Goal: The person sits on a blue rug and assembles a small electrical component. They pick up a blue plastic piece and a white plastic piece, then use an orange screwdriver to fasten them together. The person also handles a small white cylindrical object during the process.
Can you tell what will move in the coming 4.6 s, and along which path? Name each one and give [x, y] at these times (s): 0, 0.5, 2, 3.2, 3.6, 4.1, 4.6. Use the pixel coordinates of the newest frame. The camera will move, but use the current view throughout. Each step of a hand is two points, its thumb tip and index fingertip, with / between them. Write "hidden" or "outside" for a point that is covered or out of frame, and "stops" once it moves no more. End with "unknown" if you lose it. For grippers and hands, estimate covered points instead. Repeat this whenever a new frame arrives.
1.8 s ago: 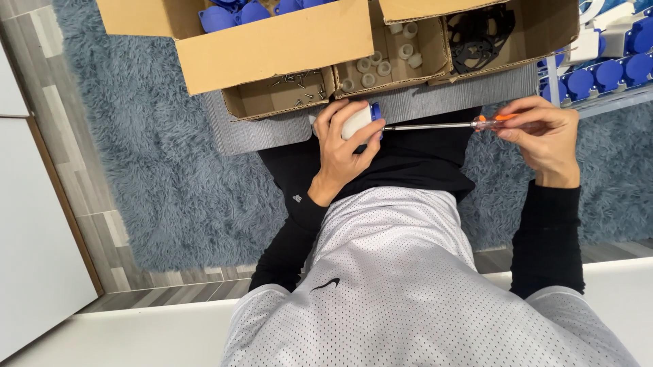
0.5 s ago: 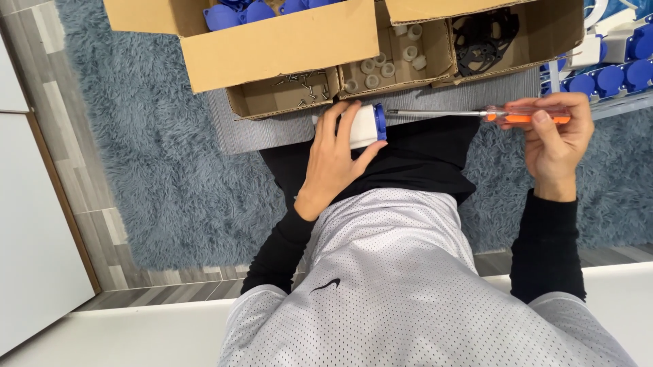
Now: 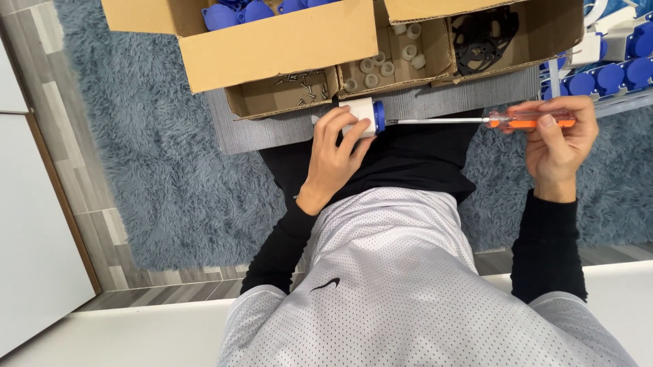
orange-handled screwdriver: [486, 120] [481, 124] [472, 125] [472, 124] [470, 129] [464, 124] [462, 121]
left hand: [373, 132]/[367, 123] [382, 128]/[378, 116] [378, 130]/[385, 118] [375, 131]/[384, 118] [374, 131]/[383, 120] stops
right hand: [541, 112]/[546, 106] [532, 115]/[536, 110] [508, 123]/[503, 111] [499, 131]/[513, 104] [499, 115]/[500, 108] [496, 110]/[488, 112] [502, 104]/[484, 111]

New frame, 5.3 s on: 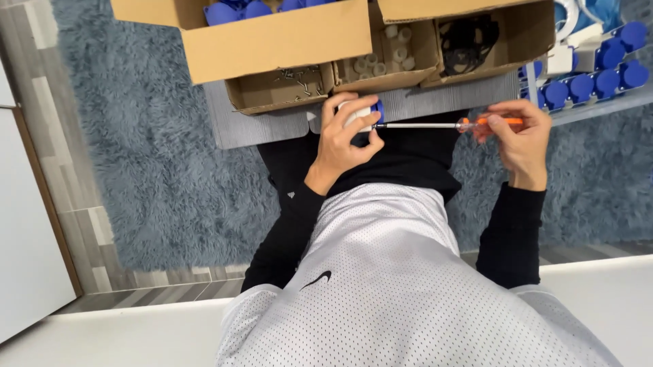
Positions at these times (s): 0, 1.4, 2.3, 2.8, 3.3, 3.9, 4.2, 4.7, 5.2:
orange-handled screwdriver: [459, 125] [471, 131] [489, 127] [489, 116] [473, 135] [466, 128] stops
left hand: [372, 126]/[378, 120] [378, 125]/[378, 119] [307, 87]/[288, 103] [384, 137]/[361, 104] [369, 137]/[367, 128] [381, 136]/[378, 122] [381, 136]/[381, 120] stops
right hand: [487, 115]/[491, 111] [503, 136]/[504, 126] [534, 137]/[527, 121] [538, 115]/[539, 111] [523, 120]/[521, 120] [514, 118]/[512, 116] [505, 116]/[504, 119] [506, 118]/[499, 122] [503, 118]/[495, 121]

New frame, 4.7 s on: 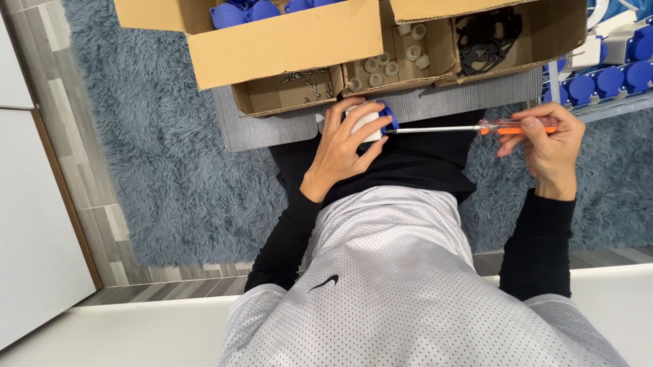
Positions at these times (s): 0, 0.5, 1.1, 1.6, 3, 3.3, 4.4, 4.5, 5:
right hand: [521, 116]/[514, 119] [519, 115]/[510, 119] [512, 119]/[508, 117] [504, 134]/[511, 124] [498, 129]/[504, 118] [499, 127]/[492, 116] [498, 134]/[507, 123] [496, 136]/[504, 118] [502, 130]/[509, 119]

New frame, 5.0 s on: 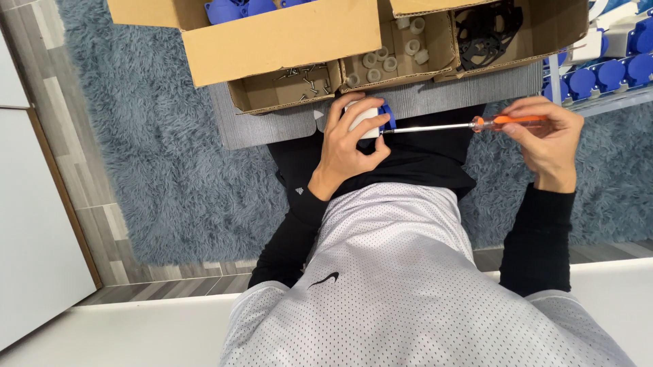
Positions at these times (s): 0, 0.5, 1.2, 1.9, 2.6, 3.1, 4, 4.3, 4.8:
orange-handled screwdriver: [472, 124] [471, 127] [472, 127] [475, 134] [486, 128] [465, 135] [413, 148] stops
white plastic socket housing: [362, 119] [363, 120] [363, 120] [367, 118] [363, 115] [337, 126] [344, 125] stops
blue socket cap with black core: [387, 116] [387, 117] [388, 117] [390, 118] [385, 114] [367, 120] [369, 120] [370, 121] [384, 123]
left hand: [379, 132]/[387, 119] [379, 131]/[386, 120] [380, 132]/[387, 119] [384, 132]/[391, 120] [391, 126]/[387, 116] [358, 134]/[359, 131] [364, 138]/[364, 124] [369, 139]/[364, 117] [369, 140]/[365, 117]
right hand: [502, 125]/[510, 114] [500, 123]/[504, 113] [498, 130]/[503, 121] [508, 114]/[499, 122] [505, 139]/[517, 128] [484, 145]/[490, 117] [393, 143]/[395, 127] [368, 138]/[364, 110] [378, 141]/[396, 111]

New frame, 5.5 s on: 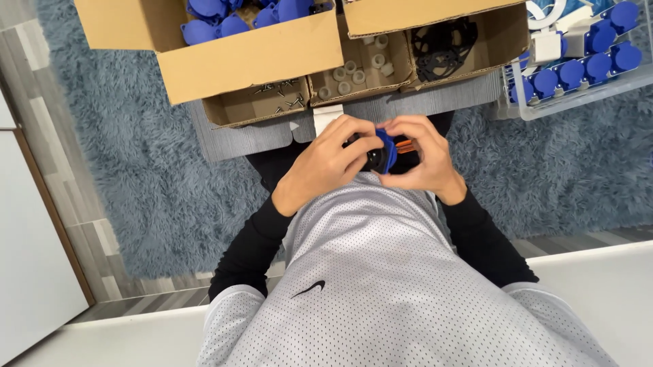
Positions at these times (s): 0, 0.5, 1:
blue socket cap with black core: [383, 152] [392, 151] [374, 162]
left hand: [366, 143]/[382, 145] [374, 96]/[395, 98] [379, 128]/[380, 107]
right hand: [371, 167]/[389, 131] [381, 169]/[405, 132] [366, 183]/[390, 144]

